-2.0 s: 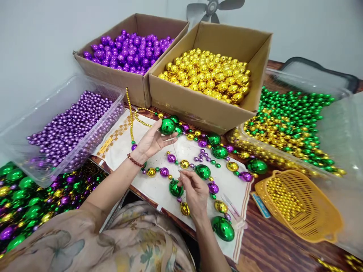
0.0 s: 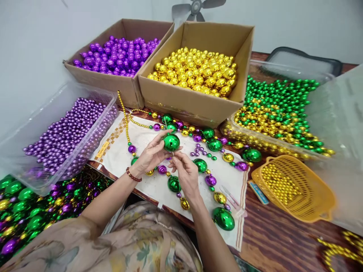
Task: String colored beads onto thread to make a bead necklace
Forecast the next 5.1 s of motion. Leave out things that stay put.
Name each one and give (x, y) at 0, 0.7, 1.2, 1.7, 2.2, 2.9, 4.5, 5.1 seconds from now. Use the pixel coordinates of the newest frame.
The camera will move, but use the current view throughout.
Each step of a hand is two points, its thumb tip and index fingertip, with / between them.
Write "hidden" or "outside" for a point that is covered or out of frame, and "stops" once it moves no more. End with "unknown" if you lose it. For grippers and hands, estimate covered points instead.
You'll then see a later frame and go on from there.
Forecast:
large green bead: (171, 142) (187, 157) (183, 155) (178, 156) (175, 155) (177, 129) hidden (159, 145)
long beading needle: (167, 127) (176, 135) (183, 141) (171, 138) (168, 141) (176, 108) (233, 116) (190, 130)
small purple bead: hidden hidden (172, 127) (164, 126) (161, 127) (176, 117) hidden hidden
left hand: (165, 141)/(171, 130) (195, 158)/(197, 154) (172, 124)/(173, 124) (164, 125)/(167, 123) (160, 126)/(163, 124) (176, 112)/(178, 113) (180, 142)/(182, 143) (157, 136)/(159, 138)
right hand: (173, 158)/(170, 154) (188, 167)/(187, 170) (186, 166)/(185, 169) (182, 166)/(181, 170) (180, 164)/(179, 168) (174, 139)/(174, 142) (204, 136)/(204, 137) (189, 150)/(189, 150)

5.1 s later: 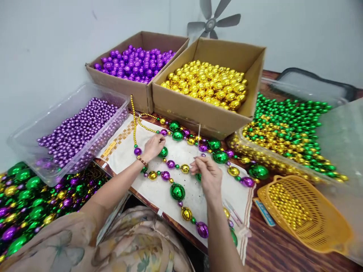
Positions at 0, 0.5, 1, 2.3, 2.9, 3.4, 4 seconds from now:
long beading needle: (199, 140) (192, 143) (188, 144) (185, 140) (186, 141) (190, 131) (186, 146)
large gold bead: hidden hidden hidden (183, 116) (186, 120) (189, 147) (187, 157)
right hand: (197, 159)/(196, 159) (188, 159)/(186, 158) (186, 161)/(183, 160) (188, 159)/(184, 158) (188, 158)/(184, 157) (189, 157)/(186, 155) (188, 165)/(183, 164)

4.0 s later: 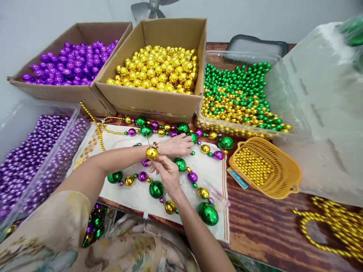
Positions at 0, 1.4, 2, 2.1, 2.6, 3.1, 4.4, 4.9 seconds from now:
long beading needle: (149, 142) (142, 134) (128, 124) (127, 122) (157, 112) (168, 107) hidden hidden
large gold bead: (152, 153) (151, 147) (143, 141) (142, 140) (138, 141) (134, 142) (123, 144) (123, 144)
small green bead: hidden (120, 124) (127, 134) (126, 134) hidden hidden (103, 142) (103, 142)
left hand: (187, 153)/(187, 156) (125, 122)/(128, 117) (130, 129)/(135, 129) (131, 129)/(137, 130) (149, 121)/(148, 129) (142, 134)/(141, 139) (111, 129)/(113, 131) (103, 122)/(107, 121)
right hand: (154, 161)/(150, 161) (154, 156)/(151, 156) (145, 148)/(149, 137) (142, 146)/(149, 132) (148, 119)/(149, 119) (149, 120)/(152, 124) (178, 152)/(178, 150) (131, 129)/(135, 132)

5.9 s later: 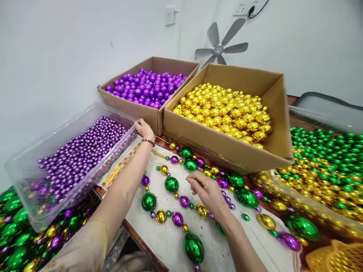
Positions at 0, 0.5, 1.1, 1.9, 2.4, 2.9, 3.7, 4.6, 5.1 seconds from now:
large green bead: (171, 184) (171, 184) (171, 184) (185, 192) (180, 183) (173, 175) (173, 177) stops
large gold bead: (164, 170) (164, 170) (164, 170) (196, 186) (174, 173) (160, 173) (160, 174) (154, 170) (158, 171)
small green bead: (158, 168) (158, 168) (166, 182) (197, 239) hidden hidden hidden hidden hidden
multicolored bead necklace: (193, 248) (193, 245) (191, 246) (192, 245) (193, 244) (191, 238) (188, 235) (187, 237) (190, 239)
left hand: (141, 119)/(144, 120) (137, 142)/(139, 144) (113, 128)/(111, 131) (153, 155)/(156, 159) (176, 173)/(177, 172) (169, 175)/(166, 176) (174, 188)/(166, 187) (166, 168)/(169, 174) (171, 167)/(166, 169)
right hand: (188, 178)/(187, 185) (187, 179)/(186, 185) (195, 167)/(195, 173) (242, 189)/(254, 212) (179, 150)/(180, 162) (180, 150)/(178, 152) (187, 186)/(183, 190) outside outside

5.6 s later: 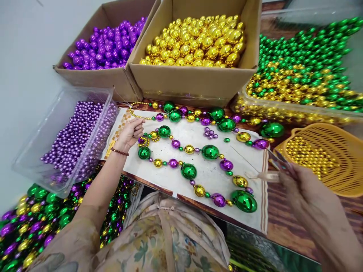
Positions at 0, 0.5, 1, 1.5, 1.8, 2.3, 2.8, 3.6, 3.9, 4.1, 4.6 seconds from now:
large gold bead: (154, 136) (153, 134) (152, 133) (152, 133) (151, 133) (155, 135) (152, 135) (147, 131) (145, 130) stops
small pink scissors: (272, 170) (165, 118) (153, 119) (156, 117) (152, 118) (268, 180) (263, 181) (247, 184) stops
left hand: (146, 119)/(143, 123) (142, 118)/(140, 123) (141, 117)/(139, 122) (140, 117)/(138, 122) (142, 118)/(140, 123) (143, 120)/(142, 124) (147, 119)/(146, 123) (137, 121)/(138, 125) (140, 123)/(140, 127) (141, 124)/(141, 127) (135, 121)/(133, 126)
right hand: (276, 173)/(263, 157) (167, 122)/(167, 120) (158, 123)/(159, 122) (162, 120)/(163, 120) (159, 118)/(160, 121) (265, 179)/(264, 178) (226, 156)/(223, 156) (139, 122)/(140, 124) (133, 117)/(133, 121) (131, 116)/(131, 118) (135, 123)/(135, 122)

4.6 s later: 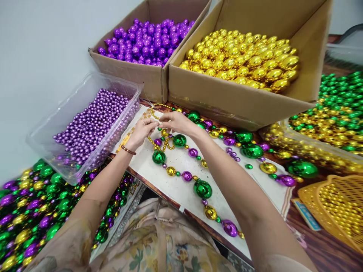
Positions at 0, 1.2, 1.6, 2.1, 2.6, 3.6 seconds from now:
large green bead: (179, 141) (182, 144) (183, 148) (181, 145) (180, 150) (179, 144)
large gold bead: (167, 135) (171, 140) (172, 144) (169, 136) (169, 142) (168, 136)
left hand: (161, 123)/(157, 127) (163, 130)/(162, 133) (164, 130)/(163, 134) (164, 130)/(162, 134) (166, 135)/(165, 136) (160, 120)/(158, 124)
right hand: (159, 124)/(159, 124) (162, 130)/(160, 133) (162, 136)/(163, 137) (170, 131)/(168, 134) (165, 133)/(164, 135) (179, 138)/(179, 143)

